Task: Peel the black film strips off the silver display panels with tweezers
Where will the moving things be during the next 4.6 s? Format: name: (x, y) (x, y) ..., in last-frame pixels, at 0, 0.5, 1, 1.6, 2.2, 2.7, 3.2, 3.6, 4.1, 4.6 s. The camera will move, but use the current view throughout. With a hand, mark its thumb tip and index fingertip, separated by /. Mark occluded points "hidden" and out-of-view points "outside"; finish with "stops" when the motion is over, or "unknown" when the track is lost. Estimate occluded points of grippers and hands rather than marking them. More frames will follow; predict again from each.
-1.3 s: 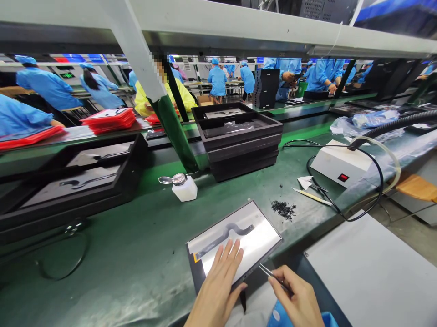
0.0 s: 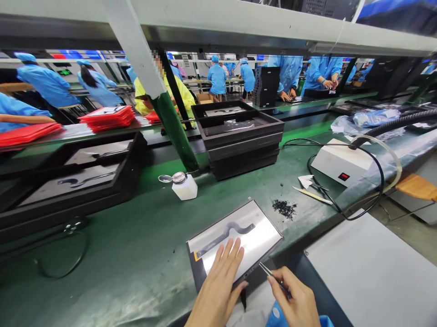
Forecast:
right hand: (269, 278)/(269, 285) (267, 277)/(268, 289) (268, 273)/(264, 288) (268, 279)/(272, 295) (270, 281)/(273, 295) (266, 282)/(271, 295) (266, 278)/(267, 290) (265, 275)/(264, 289) stops

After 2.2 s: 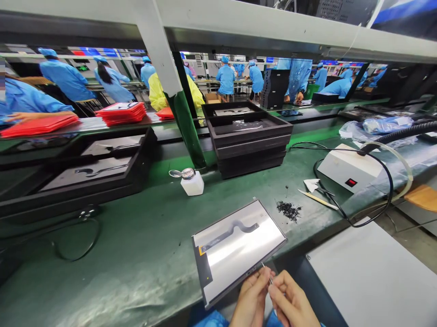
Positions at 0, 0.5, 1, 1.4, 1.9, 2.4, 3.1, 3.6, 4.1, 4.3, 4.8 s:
metal tweezers: (268, 275) (269, 276) (267, 273) (266, 272) (267, 273) (270, 274) (277, 274) (281, 273) (285, 273) (286, 273) (268, 271)
right hand: (272, 281)/(274, 295) (269, 281)/(272, 295) (269, 277)/(268, 290) (268, 274)/(265, 289) (273, 271)/(263, 290) (276, 271)/(264, 290) (283, 270)/(274, 290) (286, 270)/(276, 291) (290, 268)/(280, 290) (291, 268)/(281, 289) (273, 272)/(269, 286)

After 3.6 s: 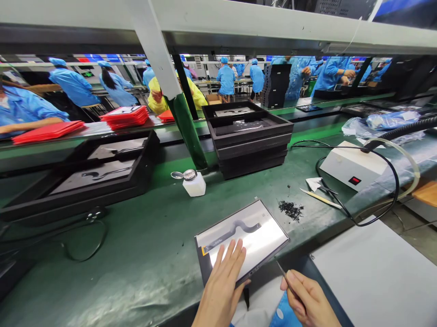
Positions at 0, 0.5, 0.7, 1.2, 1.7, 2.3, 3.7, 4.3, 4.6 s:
metal tweezers: (283, 273) (287, 273) (288, 273) (271, 271) (272, 273) (270, 284) (265, 277) stops
left hand: (242, 272)/(248, 248) (242, 272)/(248, 249) (241, 272)/(248, 248) (243, 272)/(249, 248) (246, 274)/(248, 248) (249, 316)/(258, 303) (266, 272)/(272, 278) (241, 276)/(250, 255) (241, 275)/(251, 254)
right hand: (289, 270)/(279, 291) (292, 268)/(283, 290) (294, 268)/(284, 289) (275, 272)/(272, 286) (275, 277)/(273, 286) (272, 277)/(269, 296) (270, 282)/(269, 297) (269, 278)/(268, 294) (265, 279)/(267, 296)

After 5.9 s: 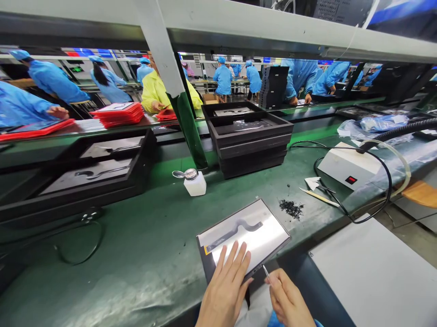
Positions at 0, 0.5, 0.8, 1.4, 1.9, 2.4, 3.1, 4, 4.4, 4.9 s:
metal tweezers: (268, 274) (269, 275) (271, 276) (271, 272) (272, 273) (274, 273) (280, 269) (297, 258) (309, 250) (321, 238)
right hand: (270, 275)/(266, 291) (271, 272)/(266, 289) (273, 268)/(270, 285) (274, 269)/(270, 284) (275, 268)/(268, 288) (278, 266)/(271, 286) (284, 262)/(276, 283) (299, 250)/(290, 269) (313, 242)/(301, 259) (323, 231)/(313, 246)

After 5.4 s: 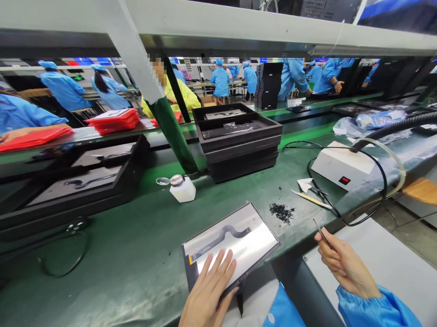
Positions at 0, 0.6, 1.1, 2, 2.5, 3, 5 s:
metal tweezers: (322, 233) (336, 223) (344, 211) (354, 193) (360, 187) (367, 181) hidden
left hand: (228, 282)/(237, 261) (228, 282)/(238, 261) (228, 282)/(232, 256) (227, 284)/(223, 254) (226, 283)/(223, 254) (227, 283)/(224, 253) (226, 311)/(203, 277)
right hand: (318, 226)/(313, 240) (328, 214)/(329, 227) (338, 203)/(338, 216) (351, 187)/(350, 197) unknown

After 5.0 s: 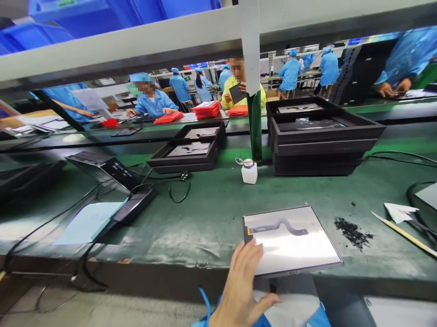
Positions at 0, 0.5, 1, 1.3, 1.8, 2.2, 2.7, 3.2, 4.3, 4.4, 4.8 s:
metal tweezers: hidden outside (383, 237) (390, 238) (395, 248) (404, 245) outside (404, 218) (360, 208) stops
left hand: (275, 287)/(261, 248) (263, 264)/(267, 239) (370, 231)/(368, 231) (365, 224)/(361, 230) (368, 224)/(365, 231) (351, 206)/(348, 213) (342, 198)/(332, 198) (387, 216)/(381, 225) (367, 199)/(356, 201) (368, 199)/(356, 200) (371, 201)/(361, 202)

